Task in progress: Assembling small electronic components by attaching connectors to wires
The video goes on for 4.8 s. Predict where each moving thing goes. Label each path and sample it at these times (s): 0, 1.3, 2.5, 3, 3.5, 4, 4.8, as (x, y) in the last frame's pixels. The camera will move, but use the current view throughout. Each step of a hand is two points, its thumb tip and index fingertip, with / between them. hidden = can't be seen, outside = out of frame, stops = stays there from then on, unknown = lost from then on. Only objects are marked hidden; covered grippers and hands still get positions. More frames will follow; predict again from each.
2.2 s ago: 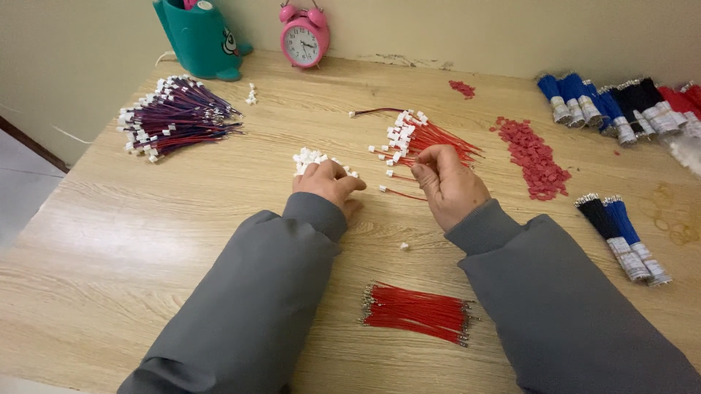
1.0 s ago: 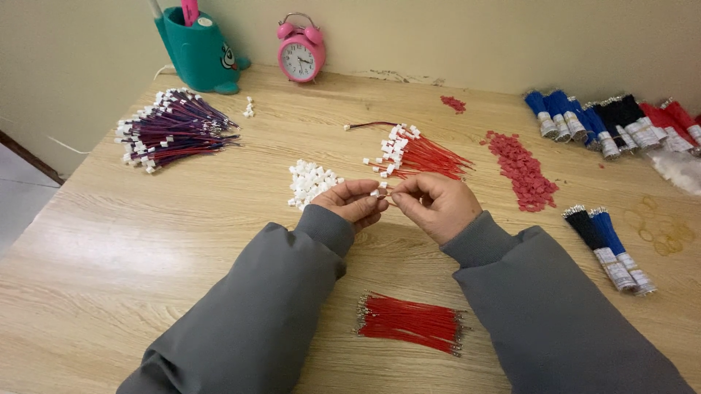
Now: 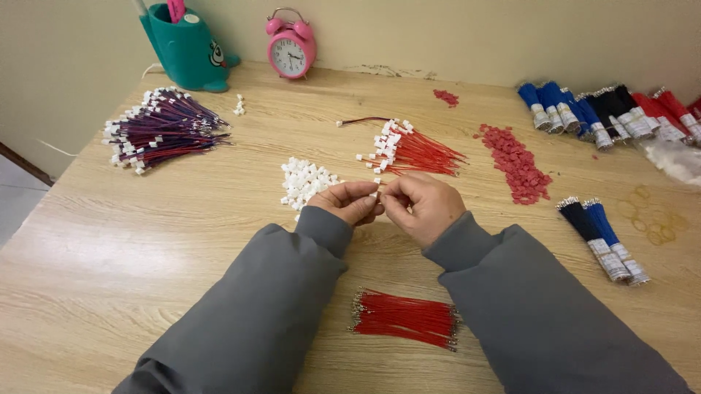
small bunch of red wires: hidden (403, 298) (403, 266) (493, 210) (404, 198) (404, 168) (420, 195)
red wire: (383, 196) (388, 243) (388, 243) (388, 243) (388, 243) hidden hidden
white connector: (375, 195) (370, 201) (370, 201) (370, 201) (370, 201) (377, 179) hidden
left hand: (374, 200)/(375, 185) (383, 372)/(373, 377) outside/(402, 296) outside/(404, 303) (337, 222)/(337, 199) (346, 211)/(342, 207) (386, 195)/(385, 190)
right hand: (384, 198)/(385, 199) (393, 308)/(405, 298) (401, 269)/(402, 280) (497, 195)/(485, 191) (394, 206)/(391, 200) (395, 175)/(399, 177) (404, 203)/(408, 208)

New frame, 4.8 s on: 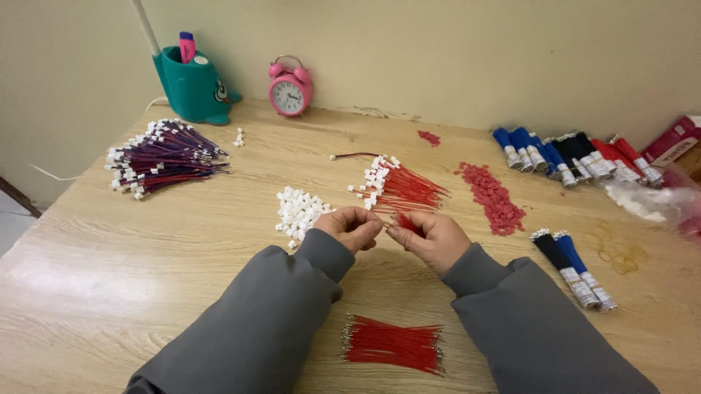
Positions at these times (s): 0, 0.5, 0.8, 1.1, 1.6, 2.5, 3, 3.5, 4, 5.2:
small bunch of red wires: (409, 224) (410, 221) (411, 222) (409, 223) (408, 226) (462, 188) (407, 225) (400, 229) (398, 228) (404, 230)
white connector: (381, 223) (371, 227) (374, 227) (376, 230) (379, 231) (369, 232) (369, 225) stops
red wire: (389, 227) (385, 227) (388, 228) (389, 230) (390, 233) (404, 232) (381, 230) stops
left hand: (377, 223)/(376, 219) (369, 230)/(374, 220) (371, 233)/(374, 221) (373, 234)/(377, 221) (373, 234)/(378, 224) (363, 229)/(364, 216) (328, 241)/(329, 228) (366, 238)/(366, 223) (374, 236)/(374, 234) (368, 235)/(373, 226)
right hand: (393, 231)/(397, 236) (390, 227)/(392, 226) (393, 228)/(394, 229) (392, 230)/(394, 231) (394, 235)/(396, 233) (447, 187)/(443, 194) (396, 227)/(397, 229) (386, 235)/(392, 243) (384, 229)/(391, 246) (390, 240)/(393, 240)

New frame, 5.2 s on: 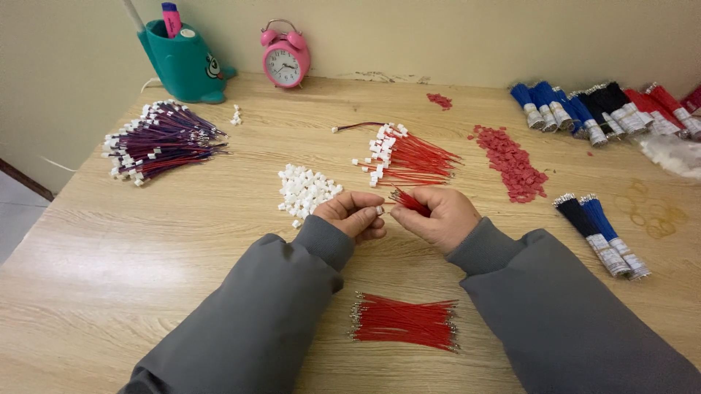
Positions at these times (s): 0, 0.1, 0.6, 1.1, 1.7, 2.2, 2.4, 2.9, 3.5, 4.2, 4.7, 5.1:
small bunch of red wires: (412, 204) (412, 204) (406, 208) (474, 155) (468, 156) (451, 164) (438, 177) (427, 180) (416, 195) stops
red wire: (390, 212) (391, 213) (387, 212) (412, 204) (440, 214) (403, 205) stops
left hand: (374, 211)/(379, 201) (376, 210)/(380, 201) (378, 212)/(381, 204) (375, 210)/(380, 203) (422, 228)/(428, 218) (367, 210)/(378, 203) (326, 184)/(329, 173) (344, 188)/(339, 185) (321, 189)/(325, 183) (373, 205)/(373, 200) (386, 213)/(386, 204) (376, 204)/(378, 195)
right hand: (397, 214)/(401, 214) (398, 214)/(403, 214) (391, 214)/(399, 213) (454, 148)/(444, 160) (454, 152)/(441, 167) (443, 161)/(431, 167) (422, 179)/(413, 179) (419, 184)/(405, 183) (401, 194)/(403, 207) (394, 205)/(396, 205) (392, 212)/(395, 204) (397, 205)/(396, 201)

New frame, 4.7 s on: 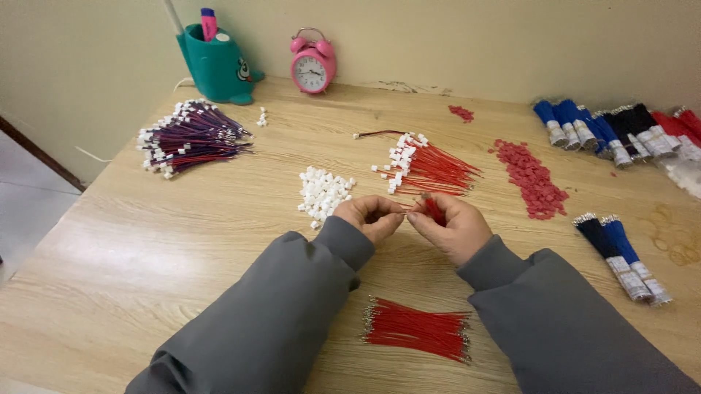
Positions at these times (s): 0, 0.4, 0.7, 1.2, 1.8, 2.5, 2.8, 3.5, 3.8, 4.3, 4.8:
small bunch of red wires: (433, 208) (431, 206) (430, 207) (429, 209) (422, 216) (511, 160) (450, 188) (442, 194) (424, 205) (422, 212) (427, 210)
white connector: (402, 212) (395, 207) (396, 210) (397, 212) (400, 212) (387, 209) (394, 219) (394, 219) (394, 219) hidden hidden
left hand: (402, 218)/(403, 209) (393, 209)/(395, 200) (390, 210)/(395, 203) (392, 210)/(397, 204) (394, 210)/(396, 205) (384, 208)/(384, 201) (363, 196)/(369, 172) (349, 227)/(346, 221) (388, 212)/(385, 206) (397, 214)/(395, 211) (384, 206)/(389, 202)
right hand: (409, 218)/(412, 210) (414, 211)/(413, 207) (411, 213)/(413, 213) (411, 214)/(411, 213) (410, 219)/(412, 216) (498, 153)/(480, 158) (440, 188)/(432, 192) (431, 197)/(421, 198) (412, 209)/(409, 205) (402, 218)/(402, 218) (409, 214)/(408, 210)

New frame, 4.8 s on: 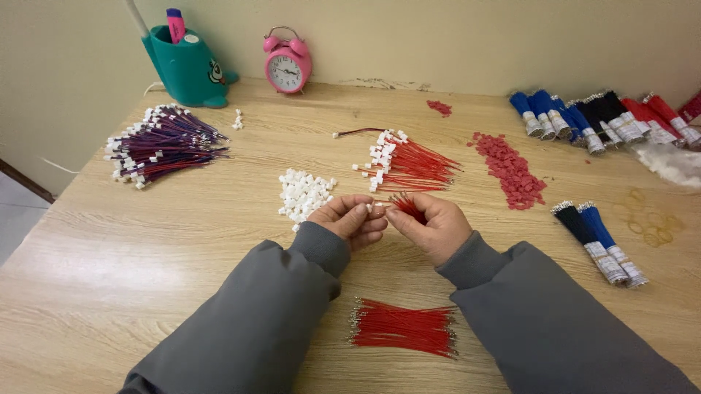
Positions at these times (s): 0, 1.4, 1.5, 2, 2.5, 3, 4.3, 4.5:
white connector: (369, 207) (378, 215) (378, 215) (376, 213) (378, 213) (381, 214) (377, 225) (377, 225)
red wire: (384, 208) (387, 216) (387, 215) (387, 213) (387, 214) (388, 215) (394, 225) (394, 225)
left hand: (366, 206)/(371, 202) (374, 219)/(378, 207) (375, 219)/(378, 208) (373, 218)/(376, 207) (375, 219)/(378, 207) (379, 217)/(382, 207) (330, 226)/(327, 222) (333, 222)/(329, 220)
right hand: (390, 213)/(390, 210) (396, 219)/(404, 224) (393, 218)/(402, 221) (392, 217)/(398, 224) (391, 218)/(400, 224) (393, 215)/(395, 222) (407, 199)/(398, 201) (405, 201)/(396, 204)

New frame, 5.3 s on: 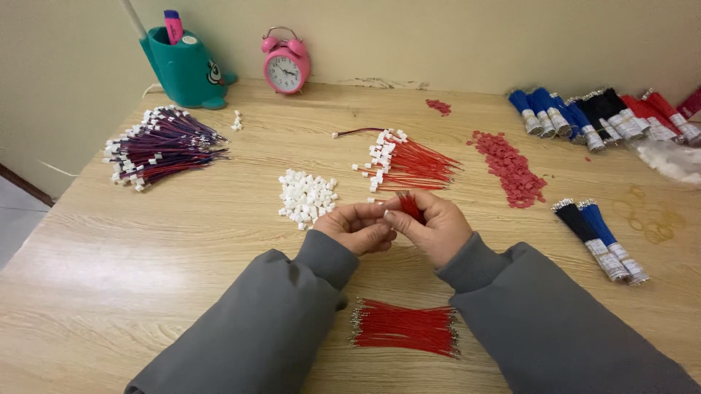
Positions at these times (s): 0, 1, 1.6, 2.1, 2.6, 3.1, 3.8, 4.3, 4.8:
small bunch of red wires: (411, 208) (415, 211) (395, 212) (403, 210) (411, 205) (413, 204) (410, 206) stops
left hand: (390, 227)/(386, 213) (386, 220)/(382, 211) (376, 213)/(376, 209) (376, 210)/(376, 210) (375, 212)/(376, 209) (368, 210)/(375, 203) stops
right hand: (385, 212)/(387, 203) (391, 208)/(389, 214) (389, 215)/(386, 218) (384, 215)/(386, 214) (387, 209)/(391, 205) (389, 212)/(393, 207) (390, 215)/(391, 211) (388, 212)/(389, 215) (393, 214)/(396, 223)

